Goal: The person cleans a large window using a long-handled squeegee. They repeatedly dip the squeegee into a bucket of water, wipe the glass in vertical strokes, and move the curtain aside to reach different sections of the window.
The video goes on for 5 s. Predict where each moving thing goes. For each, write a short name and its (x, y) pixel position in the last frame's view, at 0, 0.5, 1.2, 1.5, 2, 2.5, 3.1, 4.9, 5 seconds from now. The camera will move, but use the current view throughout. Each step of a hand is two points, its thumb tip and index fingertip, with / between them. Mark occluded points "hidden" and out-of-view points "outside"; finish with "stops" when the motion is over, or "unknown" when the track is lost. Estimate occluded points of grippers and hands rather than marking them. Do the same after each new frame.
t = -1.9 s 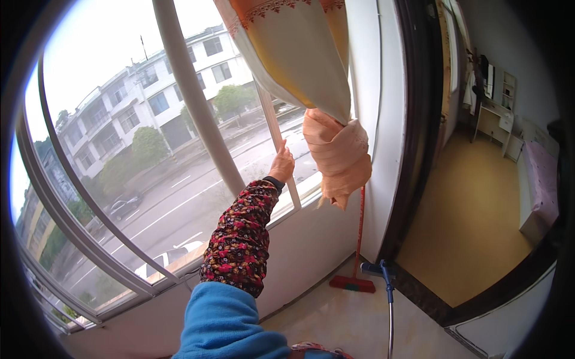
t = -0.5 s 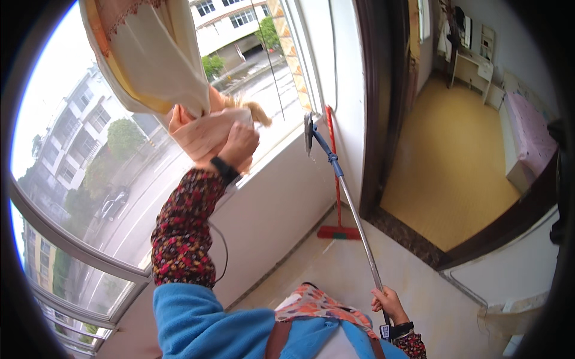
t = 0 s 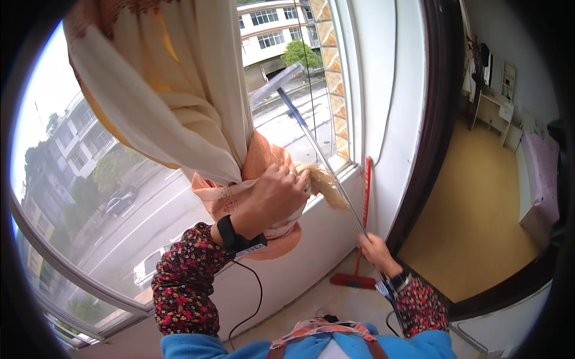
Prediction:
long-handled squeegee: (325, 163) (262, 124) (198, 56) (200, 45) (215, 49) (205, 47) (204, 52) (166, 11) (167, 13)
knotted cream and orange curtain: (175, 99) (162, 48) (107, 1) (107, 1) (107, 1) (107, 1) (102, 46) (36, 117) (43, 113)
left hand: (303, 194)/(305, 172) (276, 229)/(263, 192) (267, 181)/(252, 178) (267, 140)/(260, 139) (243, 84)/(243, 88) (233, 77)/(231, 83) (94, 32)/outside unknown
right hand: (361, 238)/(365, 248) (308, 188)/(315, 194) (236, 108)/(232, 106) (231, 84)/(227, 80) (294, 162)/(290, 169) (292, 185)/(289, 189) (256, 149)/(252, 148) (176, 68)/(176, 78) (179, 71)/(179, 81)

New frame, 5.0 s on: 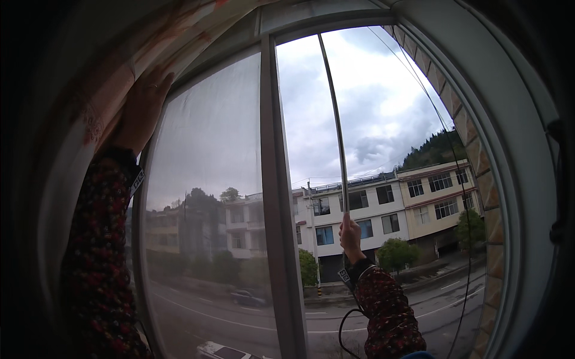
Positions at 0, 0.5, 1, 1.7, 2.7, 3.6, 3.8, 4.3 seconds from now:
long-handled squeegee: (338, 126) (367, 127) (377, 100) (386, 78) (379, 108) (328, 92) (329, 121) (335, 136)
knotted cream and orange curtain: (94, 108) (111, 123) (123, 131) (128, 125) (127, 128) (107, 117) (104, 115) (101, 109)
left hand: (155, 90)/(170, 70) (167, 100)/(180, 80) (174, 104)/(185, 84) (171, 103)/(185, 81) (174, 108)/(186, 85) (159, 99)/(170, 80) (159, 98)/(171, 77) (157, 92)/(170, 73)
right hand: (346, 214)/(343, 229) (385, 229)/(379, 243) (403, 187)/(400, 201) (407, 138)/(404, 154) (405, 213)/(401, 223) (340, 161)/(341, 176) (344, 225)/(342, 238) (351, 257)/(348, 267)

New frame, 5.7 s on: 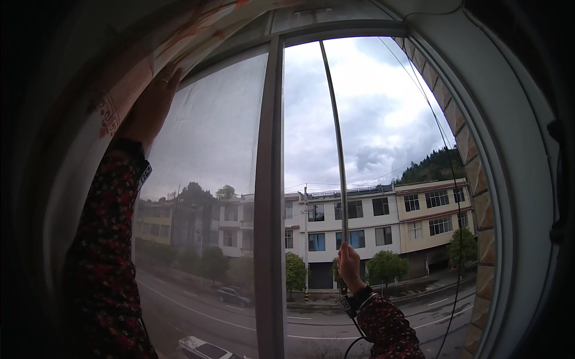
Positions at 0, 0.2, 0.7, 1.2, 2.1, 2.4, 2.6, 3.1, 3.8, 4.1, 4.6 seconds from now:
long-handled squeegee: (338, 133) (341, 154) (343, 161) (316, 98) (341, 167) (334, 119) (350, 158) (356, 85) (400, 127) (394, 89) (413, 178)
knotted cream and orange curtain: (110, 99) (113, 99) (114, 100) (105, 91) (105, 85) (110, 87) (114, 86) (114, 88) (124, 100) (128, 106) (137, 112)
left hand: (161, 88)/(175, 68) (165, 90)/(179, 73) (171, 89)/(184, 72) (153, 78)/(166, 58) (156, 78)/(171, 57) (161, 76)/(174, 55) (166, 72)/(171, 55) (158, 78)/(169, 59) (189, 77)/(184, 60) (189, 84)/(189, 66) (199, 86)/(194, 76)
right hand: (345, 247)/(340, 259) (342, 290)/(339, 300) (344, 304)/(340, 313) (326, 166)/(322, 180) (354, 299)/(350, 310) (344, 228)/(339, 241) (350, 304)/(345, 314) (367, 148)/(363, 163) (415, 238)/(411, 249) (409, 146)/(407, 160) (404, 339)/(400, 346)

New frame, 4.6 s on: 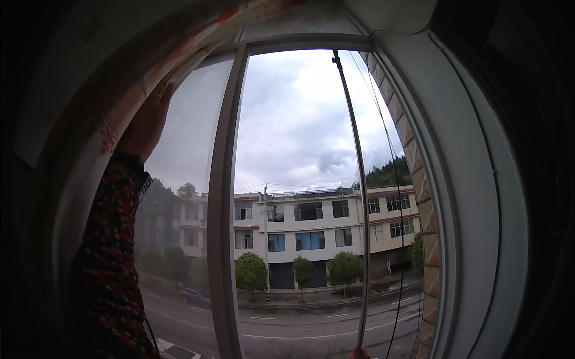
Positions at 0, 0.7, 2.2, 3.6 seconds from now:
long-handled squeegee: (362, 184) (334, 182) (343, 104) (307, 182)
knotted cream and orange curtain: (112, 117) (110, 120) (108, 115) (104, 103)
left hand: (167, 96)/(164, 84) (168, 99)/(163, 83) (160, 92)/(158, 77) (159, 88)/(159, 71)
right hand: (359, 332)/(356, 339) (332, 328)/(333, 333) (350, 176)/(350, 187) (308, 335)/(308, 334)

